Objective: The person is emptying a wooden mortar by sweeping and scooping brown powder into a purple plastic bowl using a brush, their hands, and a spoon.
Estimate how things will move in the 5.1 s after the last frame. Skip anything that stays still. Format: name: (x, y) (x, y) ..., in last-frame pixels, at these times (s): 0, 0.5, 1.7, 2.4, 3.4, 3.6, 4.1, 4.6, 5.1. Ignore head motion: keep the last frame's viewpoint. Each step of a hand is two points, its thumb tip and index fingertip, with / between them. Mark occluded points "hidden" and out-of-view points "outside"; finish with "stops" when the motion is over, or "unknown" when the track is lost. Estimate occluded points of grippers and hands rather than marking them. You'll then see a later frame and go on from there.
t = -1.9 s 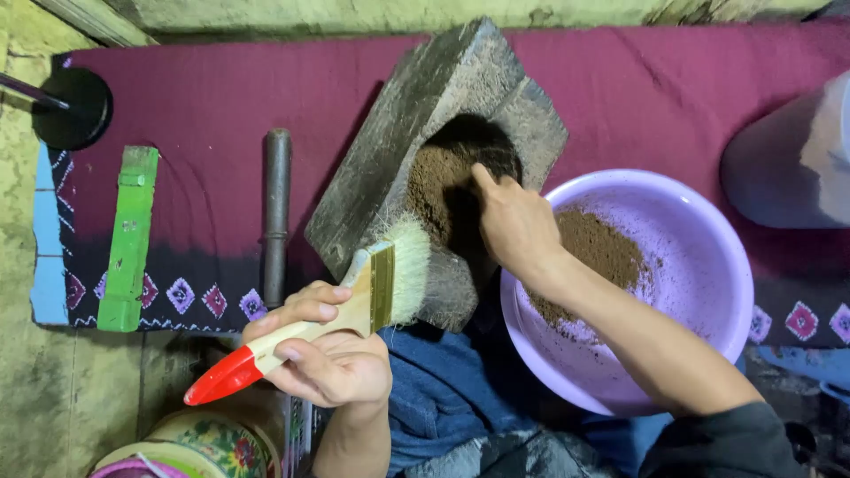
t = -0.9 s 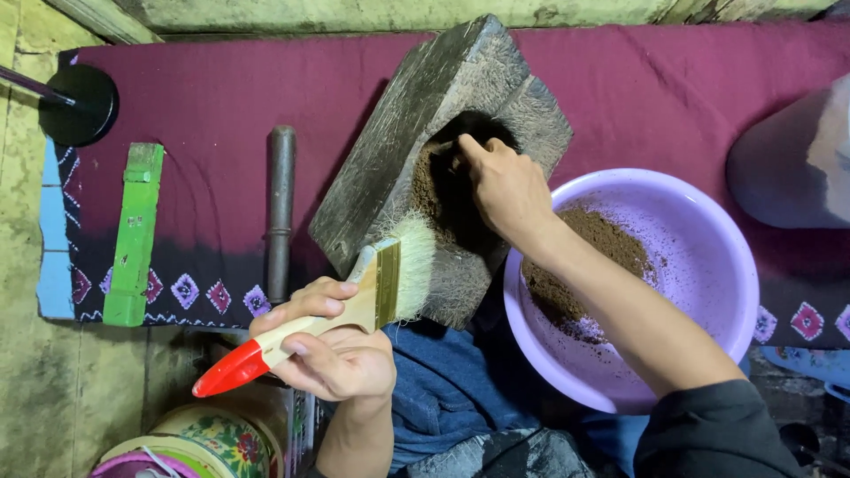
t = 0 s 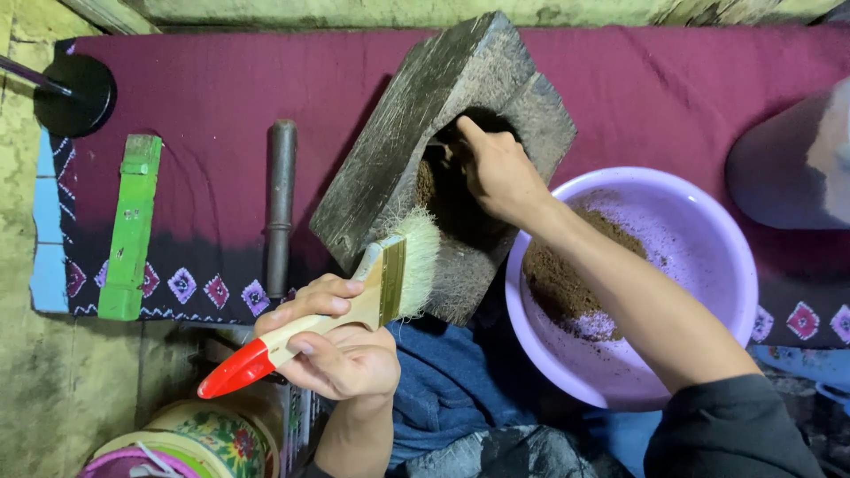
metal spoon: (445, 150) (463, 181) hidden hidden (628, 225) (594, 198) (564, 205) (556, 216) (565, 225)
right hand: (485, 165)/(462, 136) (490, 184)/(478, 181) (502, 153)/(518, 149) (492, 216)/(497, 225) (673, 238)/(675, 222) (640, 213)/(642, 202) (609, 229)/(601, 199) (596, 230)/(589, 204) (608, 231)/(603, 212)

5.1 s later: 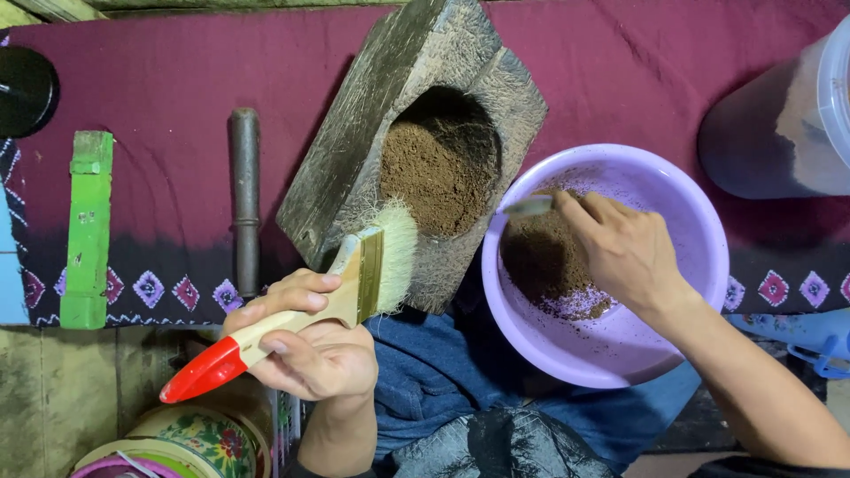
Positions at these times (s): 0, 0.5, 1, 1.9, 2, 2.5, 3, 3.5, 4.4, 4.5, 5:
paintbrush with red-tipped wooden handle: (311, 303) (301, 307) (302, 309) (297, 307) (300, 306) (313, 310) (305, 308) (294, 312) stops
metal spoon: (530, 206) hidden hidden (442, 189) (464, 189) (600, 234) (484, 202) (468, 179) (431, 176) (431, 177) (432, 190)
left hand: (263, 337)/(259, 301) (256, 343)/(253, 308) (261, 348)/(252, 312) (246, 345)/(242, 307) (247, 346)/(238, 307) (259, 346)/(252, 307) (254, 344)/(245, 306) (246, 352)/(250, 316) (242, 350)/(248, 313) stops
right hand: (571, 209)/(566, 190) (473, 142)/(493, 141) (479, 193)/(490, 212) (474, 192)/(460, 201) (482, 198)/(480, 176) (621, 248)/(615, 241) (523, 198)/(532, 195) (504, 170)/(502, 165) (471, 168)/(443, 150) (470, 175)/(471, 160) (463, 208)/(435, 215)

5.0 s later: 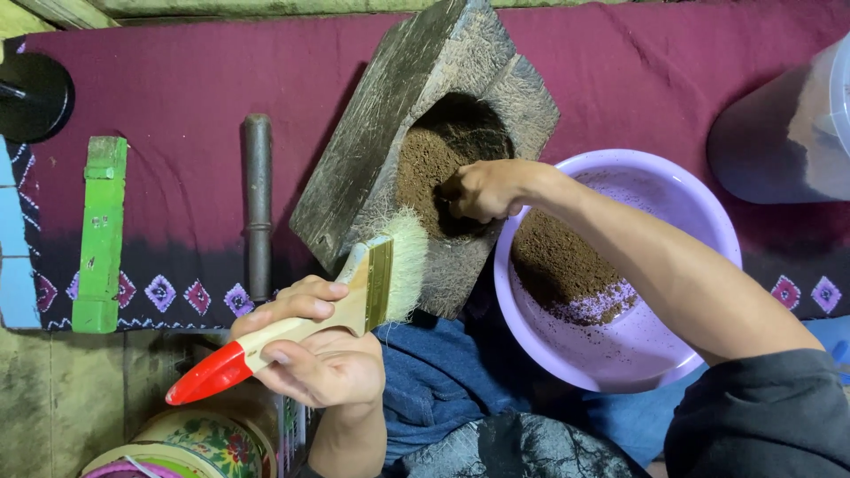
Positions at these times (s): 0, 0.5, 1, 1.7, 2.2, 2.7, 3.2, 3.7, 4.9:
paintbrush with red-tipped wooden handle: (317, 307) (315, 310) (328, 312) (346, 308) (322, 308) (297, 262) (278, 146) (260, 131) (296, 144)
metal spoon: (445, 194) (458, 200) (583, 236) (596, 203) (429, 142) (453, 180) (439, 204) (432, 188) (472, 220)
left hand: (265, 350)/(266, 308) (258, 353)/(260, 307) (272, 353)/(268, 308) (298, 339)/(288, 306) (267, 347)/(258, 311) (233, 270)/(216, 238) (219, 133)/(190, 86) (291, 132)/(234, 99) (344, 157)/(293, 108)
right hand: (476, 212)/(447, 219) (489, 205)/(472, 204) (617, 245)/(607, 263) (631, 224)/(626, 210) (472, 149)/(463, 125) (486, 194)/(486, 186) (459, 201)/(461, 207) (449, 200)/(458, 217) (515, 238)/(500, 215)

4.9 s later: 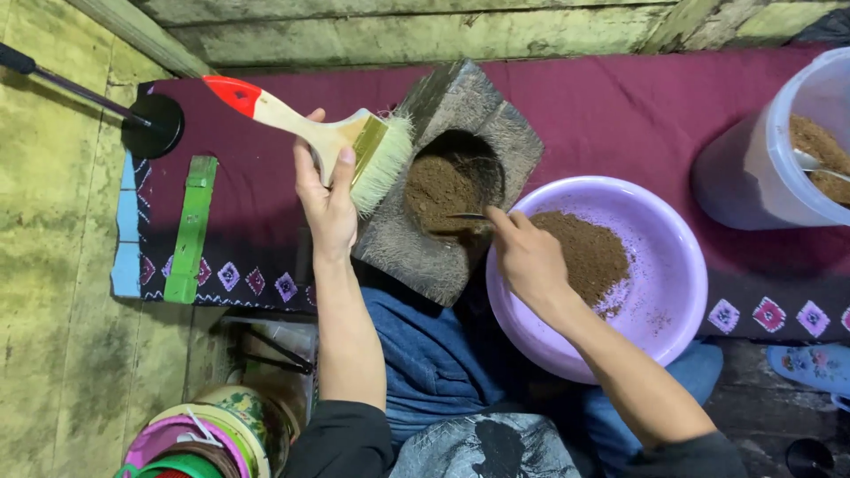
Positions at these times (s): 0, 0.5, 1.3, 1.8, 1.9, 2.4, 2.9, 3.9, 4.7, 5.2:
metal spoon: (465, 216) (439, 209) (440, 206) (440, 171) (436, 160) (446, 185) (440, 190) (433, 171) (434, 166) (435, 162)
right hand: (501, 233)/(489, 213) (474, 217)/(458, 199) (473, 211)/(461, 197) (471, 182)/(458, 168) (462, 173)/(452, 158) (480, 186)/(464, 170) (479, 202)/(460, 176) (463, 191)/(452, 170) (463, 178)/(452, 155) (469, 183)/(459, 160)

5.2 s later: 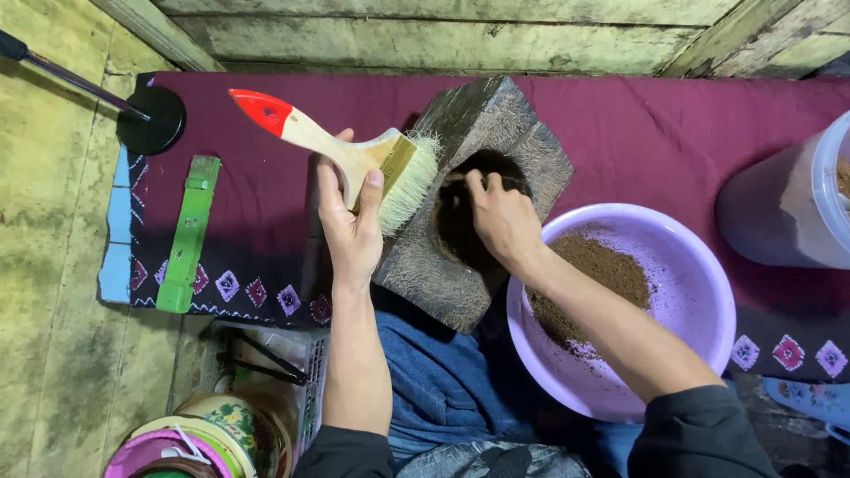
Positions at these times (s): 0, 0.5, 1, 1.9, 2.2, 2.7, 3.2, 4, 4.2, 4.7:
right hand: (491, 202)/(481, 177) (484, 207)/(474, 186) (483, 205)/(469, 183) (488, 210)/(483, 191) (490, 194)/(485, 174) (482, 200)/(477, 179) (494, 201)/(488, 177) (498, 200)/(494, 181) (484, 190)/(480, 168) (493, 217)/(487, 198)

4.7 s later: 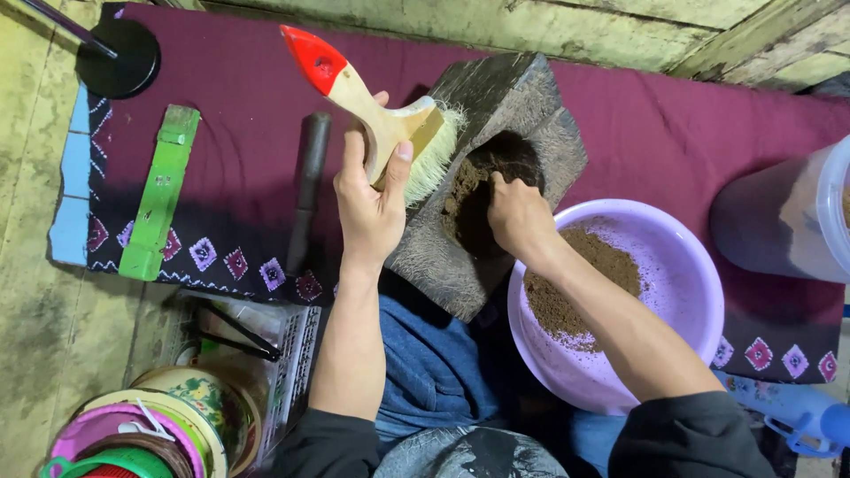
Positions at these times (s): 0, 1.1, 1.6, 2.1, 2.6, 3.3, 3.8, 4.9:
paintbrush with red-tipped wooden handle: (380, 119) (377, 120) (371, 118) (378, 116) (377, 123) (399, 115) (403, 123) (390, 118)
left hand: (410, 145)/(384, 102) (407, 145)/(384, 107) (403, 142)/(375, 98) (411, 142)/(381, 98) (456, 182)/(385, 110) (460, 192)/(399, 105) (464, 198)/(418, 134) (448, 187)/(406, 128)
right hand: (506, 207)/(500, 186) (504, 179)/(496, 158) (496, 191)/(491, 167) (493, 181)/(491, 167) (491, 190)/(482, 162) (478, 193)/(466, 168) (484, 179)/(477, 160) (469, 198)/(460, 181)

